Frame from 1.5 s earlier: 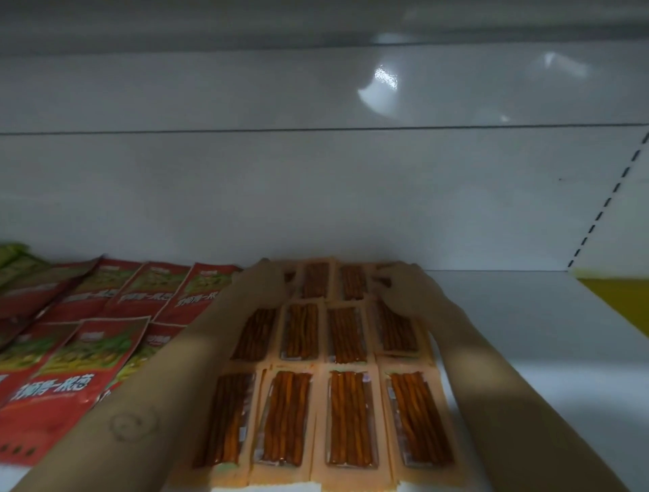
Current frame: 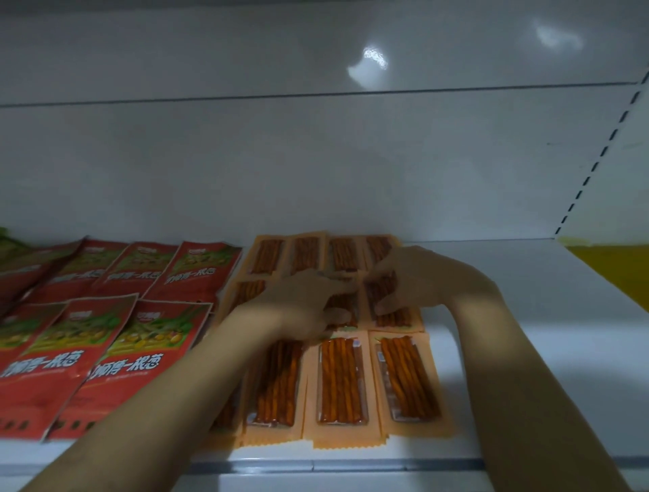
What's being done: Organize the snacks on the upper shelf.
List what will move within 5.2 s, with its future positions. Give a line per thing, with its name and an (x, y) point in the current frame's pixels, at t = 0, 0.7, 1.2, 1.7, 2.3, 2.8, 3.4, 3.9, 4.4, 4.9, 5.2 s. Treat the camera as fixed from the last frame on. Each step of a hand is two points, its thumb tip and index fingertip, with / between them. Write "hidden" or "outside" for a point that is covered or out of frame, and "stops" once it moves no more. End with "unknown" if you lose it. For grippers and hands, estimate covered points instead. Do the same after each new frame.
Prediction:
left hand: (350, 308)/(363, 275) (232, 304)/(247, 277) (245, 310)/(261, 284) (230, 424)/(247, 358) (224, 440)/(247, 366) (244, 430)/(261, 359) (341, 414)/(339, 352) (388, 426)/(382, 361) (383, 430)/(382, 366) (383, 422)/(380, 353) (348, 386)/(347, 339)
right hand: (372, 309)/(360, 285) (287, 305)/(283, 267) (272, 314)/(272, 289) (243, 393)/(259, 338) (249, 437)/(252, 354) (309, 406)/(303, 338) (344, 397)/(339, 341) (407, 412)/(393, 357) (412, 414)/(401, 360) (400, 409)/(388, 358) (370, 382)/(367, 326)

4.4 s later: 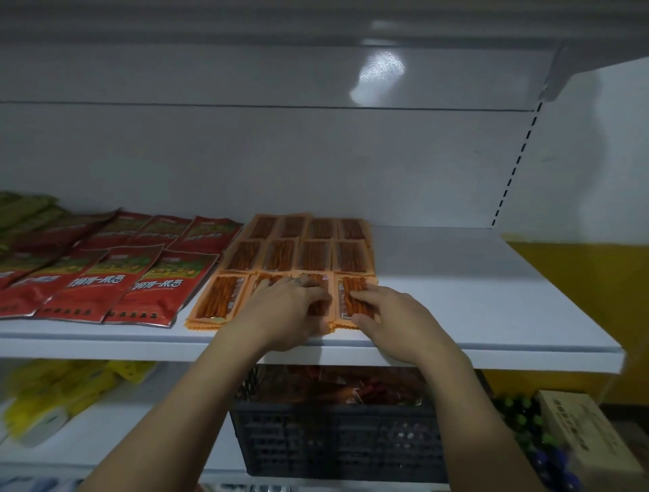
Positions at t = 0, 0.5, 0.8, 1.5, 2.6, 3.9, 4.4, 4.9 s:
orange packet of spicy snack sticks: (315, 297) (315, 297) (315, 297) (314, 290) (326, 215) (322, 226) stops
left hand: (331, 320)/(336, 286) (330, 311)/(335, 276) (310, 290)/(313, 267) (286, 294)/(290, 281) (295, 233)/(298, 220) (281, 294)/(285, 277) (281, 297)/(290, 271) (316, 320)/(325, 287)
right hand: (352, 311)/(350, 284) (343, 304)/(339, 279) (324, 287)/(327, 259) (295, 286)/(309, 266) (331, 219)/(327, 211) (294, 289)/(305, 274) (338, 278)/(339, 253) (337, 297)/(360, 279)

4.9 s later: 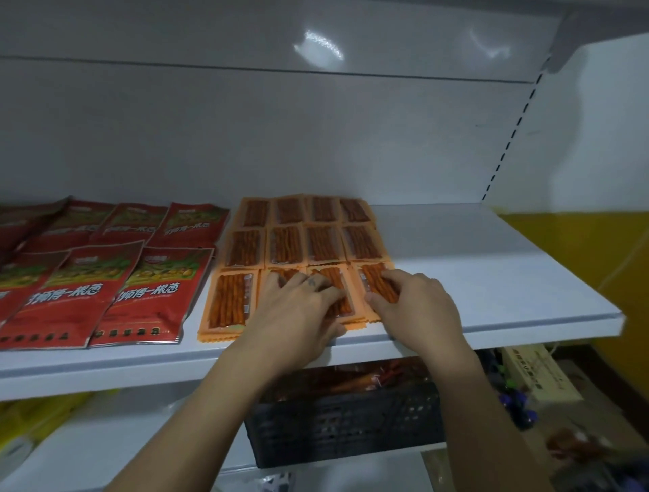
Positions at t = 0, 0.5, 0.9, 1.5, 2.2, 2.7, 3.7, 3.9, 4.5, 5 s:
left hand: (351, 317)/(351, 279) (348, 315)/(351, 283) (348, 313)/(348, 286) (355, 306)/(354, 280) (252, 308)/(251, 277) (236, 324)/(239, 288) (249, 255)/(260, 239) (251, 255)/(264, 236) (287, 217)/(288, 203) (317, 213)/(320, 197)
right hand: (365, 289)/(382, 267) (361, 284)/(375, 265) (362, 280)/(375, 262) (366, 286)/(374, 269) (282, 305)/(283, 271) (264, 323)/(257, 285) (270, 251)/(271, 243) (267, 252)/(264, 240) (330, 216)/(333, 214) (347, 210)/(346, 208)

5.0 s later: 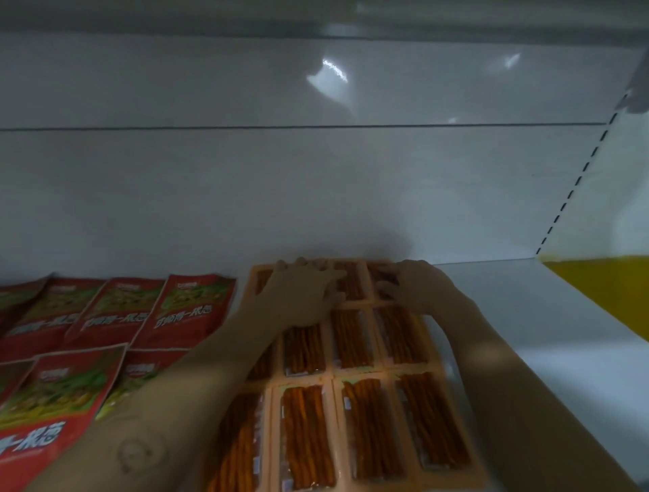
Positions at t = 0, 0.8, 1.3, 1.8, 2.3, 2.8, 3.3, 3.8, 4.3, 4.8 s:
left hand: (343, 292)/(344, 267) (358, 294)/(359, 265) (352, 296)/(347, 267) (266, 294)/(261, 269) (271, 305)/(268, 281) (317, 349)/(323, 316) (309, 368)/(315, 329) (342, 451)/(333, 398) (341, 479)/(341, 423) (369, 375)/(359, 350)
right hand: (377, 281)/(375, 274) (378, 276)/(369, 260) (371, 274)/(361, 265) (329, 292)/(328, 283) (294, 335)/(290, 307) (340, 358)/(333, 318) (350, 353)/(345, 320) (383, 357)/(376, 336) (351, 438)/(338, 399) (407, 353)/(392, 330)

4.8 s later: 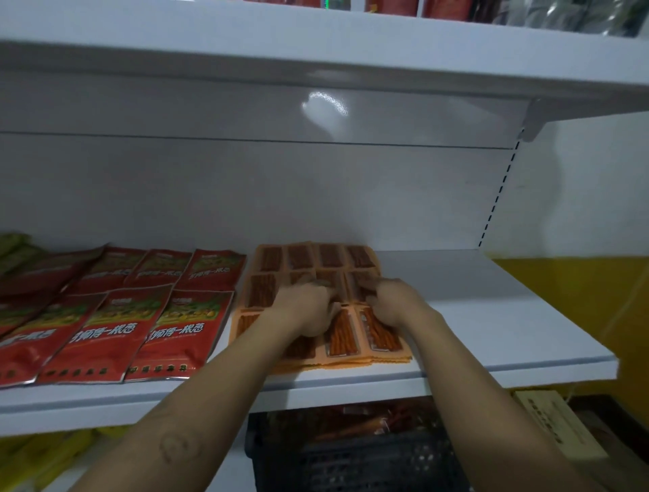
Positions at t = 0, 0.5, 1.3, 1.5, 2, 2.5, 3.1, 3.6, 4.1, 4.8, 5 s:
left hand: (341, 300)/(336, 292) (344, 306)/(341, 295) (344, 326)/(341, 305) (335, 296)/(331, 279) (346, 260)/(342, 259) (343, 265)/(345, 255) (318, 308)/(314, 289) (266, 362)/(267, 331) (265, 361)/(268, 334) (264, 299)/(270, 287) (259, 300)/(271, 283)
right hand: (369, 295)/(361, 284) (372, 297)/(364, 287) (371, 311)/(366, 295) (375, 281)/(375, 275) (364, 260)/(361, 256) (361, 264)/(358, 258) (329, 317)/(327, 294) (286, 358)/(281, 320) (282, 363)/(278, 328) (289, 293)/(292, 284) (289, 296)/(292, 287)

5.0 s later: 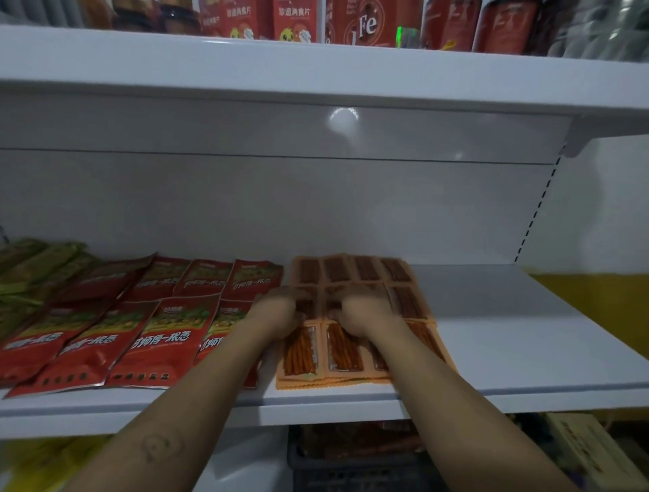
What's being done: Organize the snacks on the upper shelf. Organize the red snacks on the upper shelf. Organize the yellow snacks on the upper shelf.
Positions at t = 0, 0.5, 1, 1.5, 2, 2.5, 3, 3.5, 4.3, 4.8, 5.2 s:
left hand: (303, 312)/(313, 296) (303, 312)/(313, 298) (306, 275)/(310, 268) (310, 275)/(316, 264) (281, 265)/(287, 256) (196, 343)/(210, 315) (164, 367)/(171, 331) (25, 401)/(39, 350) outside/(14, 356) outside outside
right hand: (331, 309)/(332, 300) (329, 308)/(331, 298) (325, 279)/(322, 271) (330, 269)/(331, 261) (313, 264)/(321, 259) (192, 353)/(213, 323) (179, 372)/(196, 328) (69, 396)/(99, 343) (0, 366)/(33, 327) outside outside

